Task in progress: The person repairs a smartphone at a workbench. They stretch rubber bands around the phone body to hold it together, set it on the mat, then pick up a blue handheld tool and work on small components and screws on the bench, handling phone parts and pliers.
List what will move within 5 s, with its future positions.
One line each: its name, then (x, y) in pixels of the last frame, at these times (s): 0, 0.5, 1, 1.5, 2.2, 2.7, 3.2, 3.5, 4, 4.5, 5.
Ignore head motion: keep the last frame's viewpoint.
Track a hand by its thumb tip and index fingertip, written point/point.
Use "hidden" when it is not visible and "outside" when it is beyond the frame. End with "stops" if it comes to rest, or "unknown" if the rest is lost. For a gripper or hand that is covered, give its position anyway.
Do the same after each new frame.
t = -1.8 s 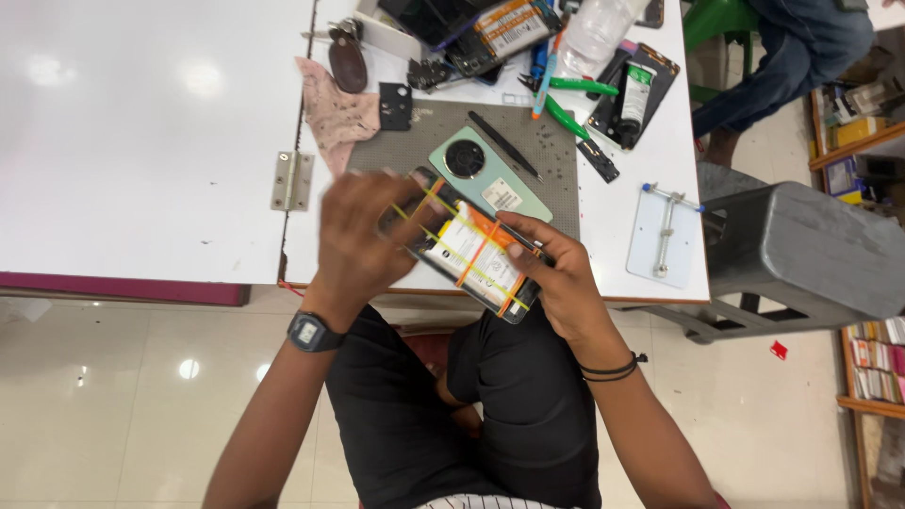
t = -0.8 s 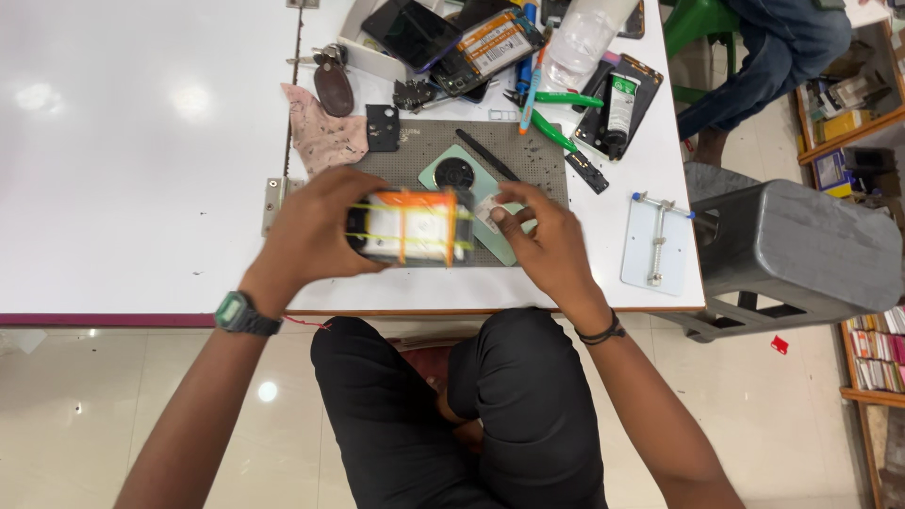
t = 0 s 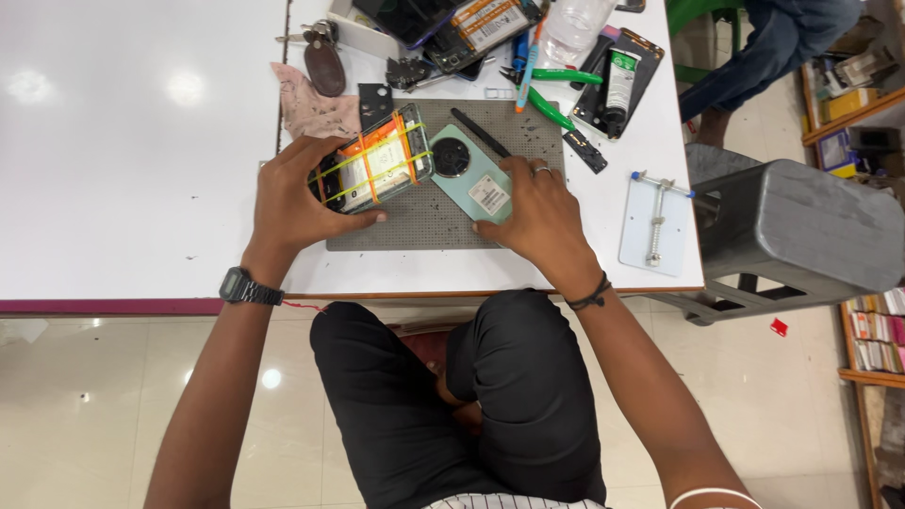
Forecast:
opened smartphone with rubber bands: (371, 161) (372, 161) (359, 150) (370, 156) (369, 156) (373, 156) (371, 159) (380, 167) (420, 175) (443, 199) (445, 193)
phone back cover, green outside and black inside: (477, 181) (489, 164) (447, 205) (466, 178) (491, 154) (498, 134) (489, 150) (513, 146) (578, 183) (574, 189) (565, 191)
left hand: (384, 214)/(346, 141) (388, 213)/(354, 147) (385, 201)/(339, 142) (389, 206)/(347, 145) (390, 208)/(347, 148) (389, 209)/(350, 147) (392, 209)/(352, 146) (393, 214)/(355, 148) (408, 225)/(389, 150) (419, 236)/(407, 169) (434, 240)/(411, 163)
right hand: (480, 229)/(506, 164) (508, 194)/(516, 173) (475, 233)/(485, 212) (492, 210)/(505, 191) (511, 182)/(526, 169) (512, 162)/(524, 149) (508, 184)/(527, 161) (528, 174)/(543, 160) (572, 222)/(581, 212) (568, 226)/(576, 219) (562, 226)/(572, 218)

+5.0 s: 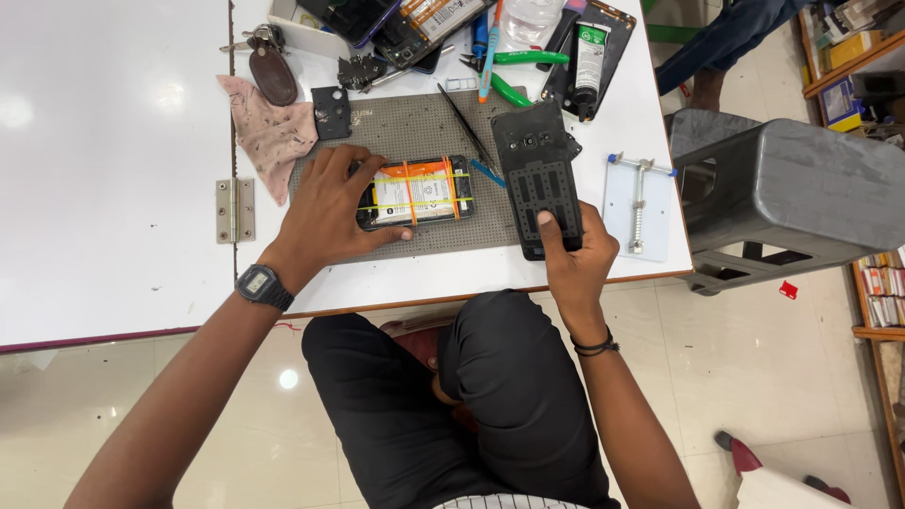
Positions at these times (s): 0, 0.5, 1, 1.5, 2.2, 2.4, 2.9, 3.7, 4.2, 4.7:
opened smartphone with rubber bands: (412, 194) (390, 210) stops
phone back cover, green outside and black inside: (539, 180) (538, 180) (573, 167) (514, 119) (320, 133) stops
left hand: (411, 240)/(380, 163) (396, 265)/(387, 236) (383, 244)/(376, 249) (367, 261)/(345, 250) (300, 198)/(275, 174) (338, 236)/(301, 192) (345, 278)/(324, 223) (341, 274)/(320, 226) (308, 204)/(271, 167) (289, 158)/(269, 153)
right hand: (542, 214)/(553, 204) (544, 214)/(554, 206) (572, 200)/(577, 197) (543, 155)/(560, 136) (389, 134)/(382, 91) (461, 161)/(457, 146) (481, 199)/(465, 186) (479, 188)/(459, 187) (489, 114)/(484, 110) (502, 73)/(504, 64)

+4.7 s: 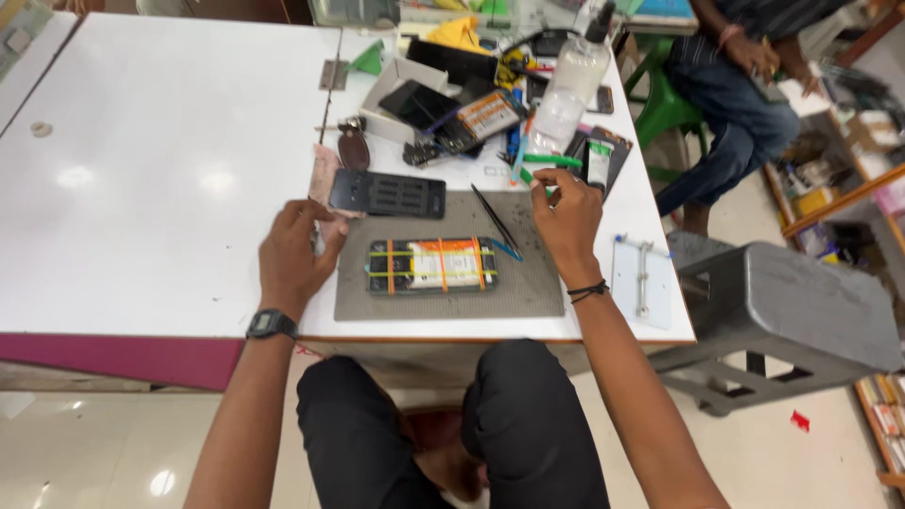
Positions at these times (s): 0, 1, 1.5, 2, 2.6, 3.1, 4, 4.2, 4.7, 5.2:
phone back cover, green outside and black inside: (387, 195) (387, 195) (387, 195) (387, 195) (387, 195) (387, 195) (339, 162) (304, 188) (291, 183) (291, 183)
blue electric screwdriver: (515, 141) (521, 144) (525, 146) (569, 172) (514, 181) (507, 218) (558, 211) (556, 205) (525, 207) (523, 206)
left hand: (351, 219)/(335, 214) (364, 221)/(344, 227) (363, 215)/(345, 224) (365, 217)/(352, 224) (335, 247)/(323, 239) (342, 264)/(328, 242) (346, 210)/(321, 164) (312, 231)/(276, 190) (424, 199)/(419, 161) (421, 200)/(416, 162)
right hand: (530, 175)/(532, 169) (493, 148)/(521, 129) (514, 164)/(557, 149) (602, 198)/(577, 214) (501, 208)/(497, 197) (493, 248)/(488, 238) (521, 244)/(531, 228) (523, 237)/(535, 221) (494, 236)/(505, 224) (491, 235)/(502, 224)

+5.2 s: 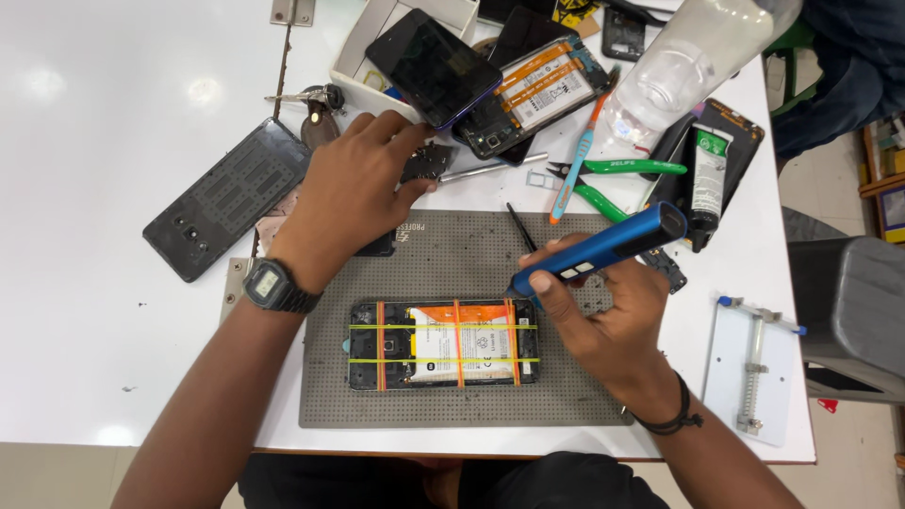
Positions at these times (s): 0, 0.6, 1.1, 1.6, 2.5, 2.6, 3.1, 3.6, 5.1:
blue electric screwdriver: (597, 250) (585, 208) (486, 185) (499, 181) (517, 176) (516, 175) (535, 172) (525, 183) (501, 217)
dark broken magnet with screws: (428, 161) (426, 165) (421, 157) (408, 141) (440, 191) (439, 191) (474, 171) (472, 180) (489, 216)
small black cover plate with holes: (379, 243) (379, 243) (379, 243) (379, 243) (379, 243) (379, 243) (379, 243) (374, 202) (370, 187)
left hand: (432, 188)/(426, 131) (439, 183)/(434, 138) (432, 172)/(437, 134) (425, 152)/(420, 118) (421, 127)/(464, 158) (415, 121)/(467, 157) (438, 173)/(407, 106) (383, 188)/(387, 154) (458, 211)/(479, 190)
right hand: (536, 273)/(552, 252) (542, 214)/(562, 213) (496, 188)/(479, 168) (511, 189)/(491, 162) (470, 189)/(475, 165) (471, 189)/(474, 177) (508, 165)/(508, 193) (503, 167)/(497, 193) (490, 179)/(486, 236)

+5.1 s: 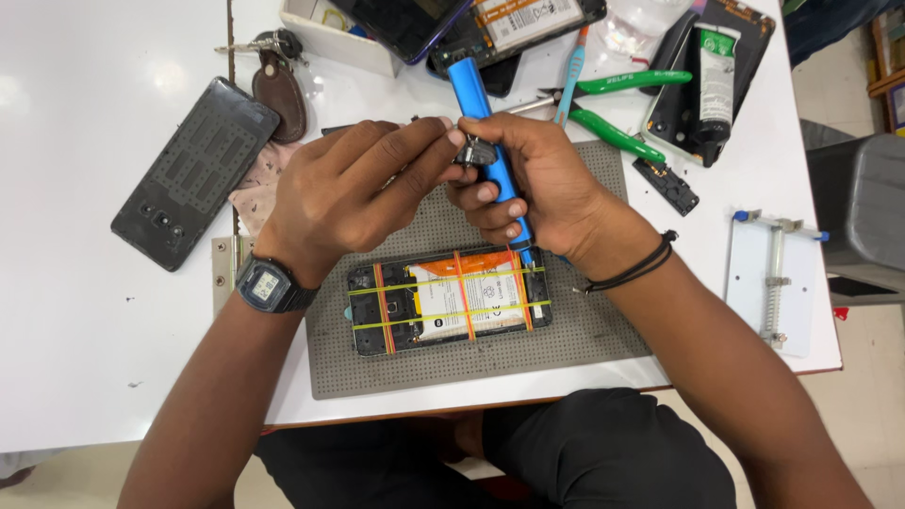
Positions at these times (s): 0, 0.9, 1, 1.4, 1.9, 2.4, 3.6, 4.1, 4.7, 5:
blue electric screwdriver: (489, 156) (489, 160) (489, 159) (559, 116) (537, 109) (529, 112) (521, 113) (518, 111) (523, 108) (512, 93)
dark broken magnet with screws: (474, 148) (449, 141) (449, 141) (511, 77) (482, 113) (476, 119) (465, 121) (461, 122) (472, 116) (460, 93)
left hand: (441, 153)/(460, 125) (414, 153)/(434, 142) (416, 154)/(436, 143) (443, 187)/(448, 177) (457, 199)/(439, 192) (469, 234)/(403, 206) (421, 194)/(430, 198) (444, 199)/(415, 192) (447, 177)/(420, 170) (409, 140)/(404, 140)
right hand: (472, 114)/(476, 178) (472, 115)/(476, 173) (474, 115)/(477, 173) (548, 54)/(536, 114) (511, 92)/(521, 129) (506, 96)/(517, 135) (490, 103)/(502, 135) (488, 105)/(497, 135) (494, 101)/(505, 128) (483, 77)/(490, 101)

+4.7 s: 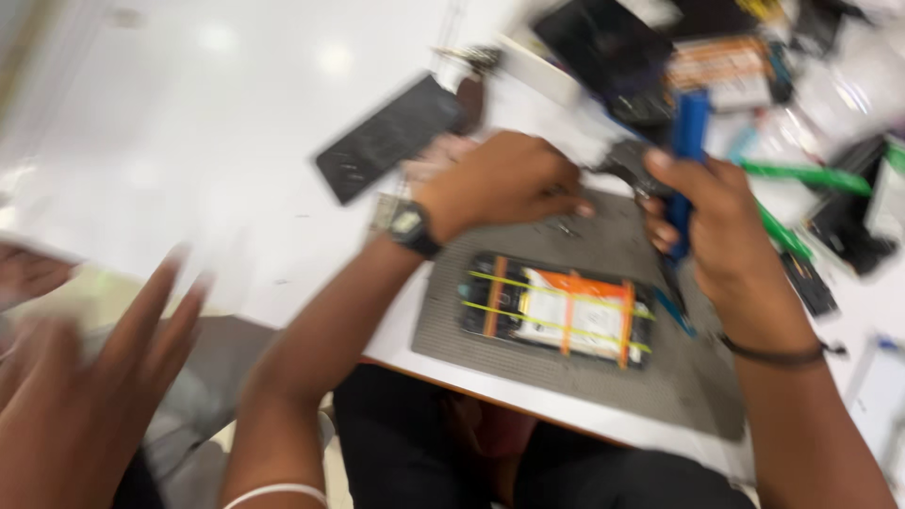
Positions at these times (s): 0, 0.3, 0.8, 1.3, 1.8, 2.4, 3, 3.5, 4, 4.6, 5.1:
blue electric screwdriver: (684, 173) (675, 156) (672, 140) (680, 133) (675, 139) (674, 140) (673, 139) (672, 140) (671, 142) (671, 154) (666, 156)
dark broken magnet with screws: (631, 165) (623, 143) (625, 112) (629, 116) (624, 127) (623, 133) (620, 132) (620, 133) (619, 137) (614, 149) (612, 152)
left hand: (585, 213)/(559, 199) (564, 170)/(555, 169) (543, 162)/(556, 132) (539, 158)/(536, 161) (562, 201)/(524, 201) (548, 192)/(543, 186) (543, 173)/(535, 179) (544, 162)/(518, 194) (552, 171)/(556, 161) (534, 171)/(542, 170) (548, 167)/(519, 194)
right hand: (659, 158)/(658, 185) (653, 135)/(649, 157) (648, 115)/(641, 139) (651, 111)/(642, 139) (647, 120)/(639, 153) (644, 124)/(638, 159) (641, 127)/(637, 155) (642, 126)/(635, 156) (641, 129)/(634, 160) (639, 143)/(637, 169) (636, 144)/(633, 172)

